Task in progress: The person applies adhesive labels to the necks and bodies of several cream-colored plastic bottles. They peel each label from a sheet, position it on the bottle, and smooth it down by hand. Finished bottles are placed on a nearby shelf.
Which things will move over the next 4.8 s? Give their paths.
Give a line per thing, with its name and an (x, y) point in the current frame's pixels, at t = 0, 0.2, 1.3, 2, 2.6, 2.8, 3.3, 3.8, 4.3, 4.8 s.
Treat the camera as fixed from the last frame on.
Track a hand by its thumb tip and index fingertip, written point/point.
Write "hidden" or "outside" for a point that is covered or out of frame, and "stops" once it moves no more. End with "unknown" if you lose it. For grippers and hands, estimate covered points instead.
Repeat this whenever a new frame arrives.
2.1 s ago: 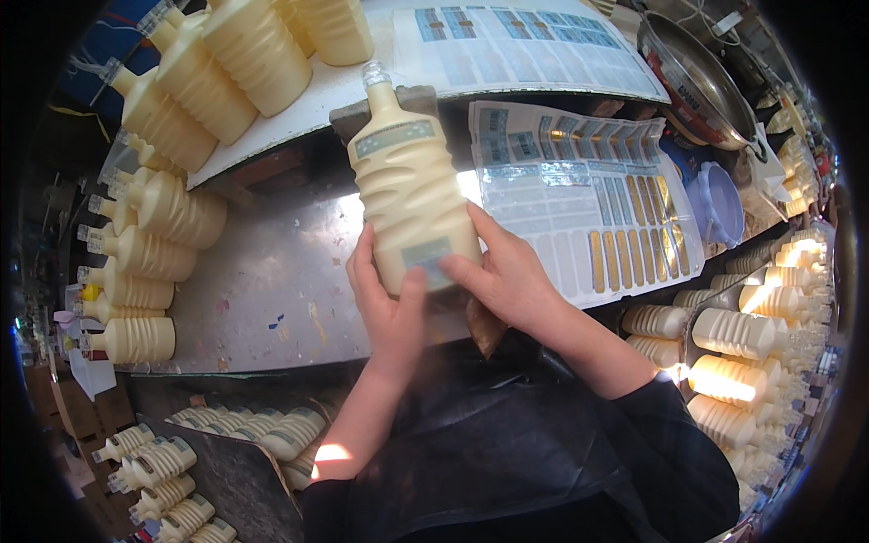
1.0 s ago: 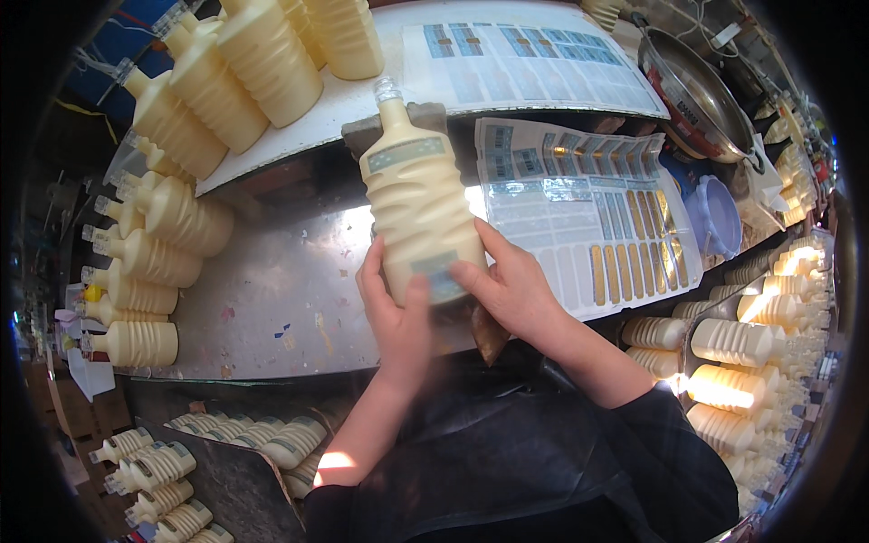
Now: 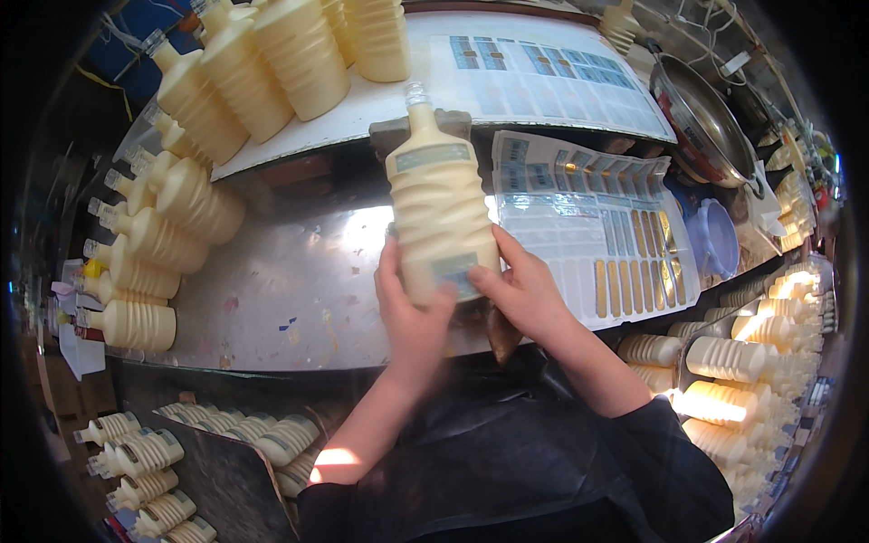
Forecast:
brown flat scraper card: (502, 334) (522, 326) (505, 335) (484, 250) (484, 240) (473, 264) (493, 266) (491, 261) (489, 255) (479, 288)
left hand: (448, 282)/(393, 240) (460, 304)/(394, 251) (436, 272)/(390, 244) (449, 290)/(388, 242) (403, 279)/(390, 248) (441, 270)/(387, 241) (425, 262)/(391, 237) (399, 262)/(393, 241) (404, 272)/(393, 244) (449, 292)/(395, 243)
right hand: (474, 269)/(476, 233) (496, 262)/(488, 231) (467, 276)/(474, 251) (485, 254)/(481, 231) (481, 253)/(487, 230) (476, 268)/(488, 236) (503, 304)/(487, 300) (448, 334)/(438, 317) (480, 268)/(488, 242) (485, 282)/(498, 253)

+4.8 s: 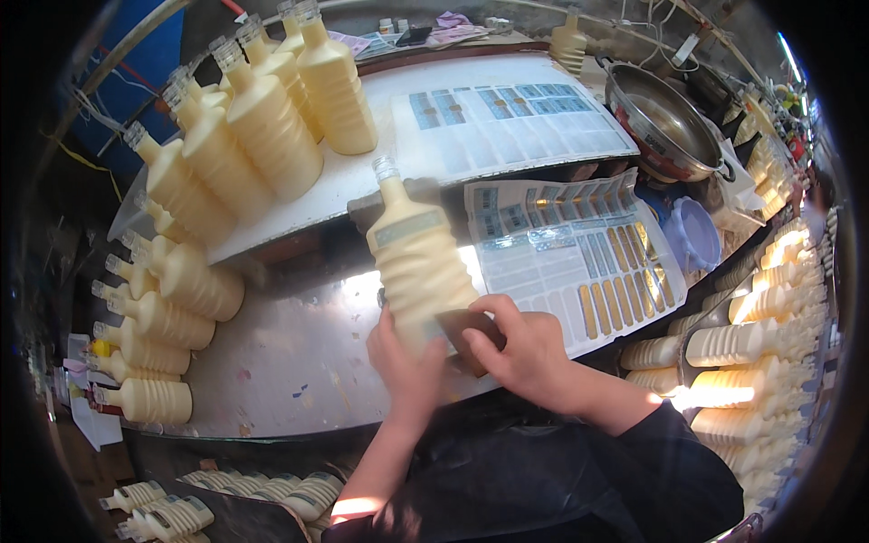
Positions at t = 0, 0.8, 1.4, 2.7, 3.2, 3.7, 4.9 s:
cream ribbed plastic bottle: (420, 271) (415, 278) (424, 270) (431, 257) (431, 257) (438, 241) (426, 247)
brown flat scraper card: (468, 338) hidden hidden (521, 346) (468, 281) (460, 281) (472, 281)
gold strip label: (587, 311) (587, 311) (587, 311) (455, 290) (398, 236) (400, 238) (409, 248)
left hand: (443, 343)/(387, 305) (426, 344)/(383, 311) (428, 354)/(427, 320) (435, 281)/(436, 273) (377, 246)/(369, 254) (375, 234)/(365, 223) (392, 232)/(378, 227)
right hand: (473, 332)/(481, 304) (474, 325)/(461, 303) (570, 345)/(572, 319) (475, 300)/(461, 286) (431, 226)/(438, 232) (428, 224)/(437, 231) (424, 229)/(427, 217)

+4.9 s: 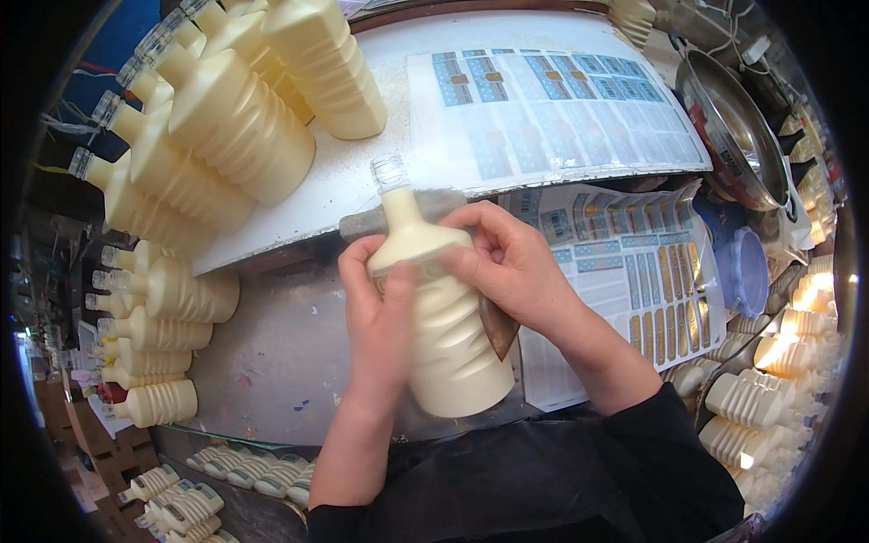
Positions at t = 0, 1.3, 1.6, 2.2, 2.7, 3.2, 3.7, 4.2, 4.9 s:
brown flat scraper card: (498, 326) (501, 325) (508, 320) (500, 331) (499, 330) (490, 233) (452, 270) (473, 258) (507, 306)
right hand: (443, 256)/(448, 230) (454, 241)/(444, 233) (461, 231)/(444, 229) (445, 258)/(448, 234) (442, 260)/(452, 230) (500, 216)/(478, 192) (486, 290)/(469, 266) (497, 236)/(491, 197) (456, 246)/(449, 236)

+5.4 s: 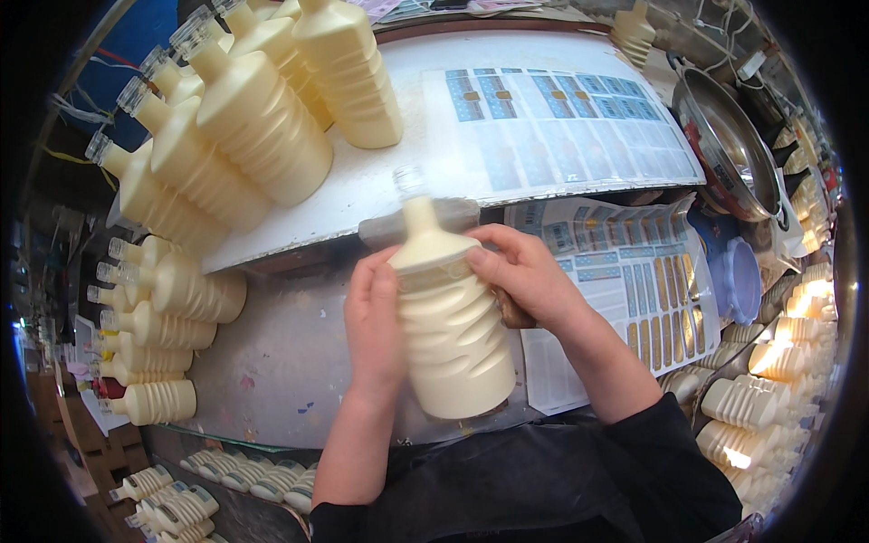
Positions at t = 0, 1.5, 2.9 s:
brown flat scraper card: (515, 310) (506, 306) (445, 277)
left hand: (377, 262)/(401, 251) (371, 266)/(397, 253) (344, 285)/(428, 252)
right hand: (469, 250)/(456, 250) (466, 242)/(446, 248) (472, 314)/(450, 295)

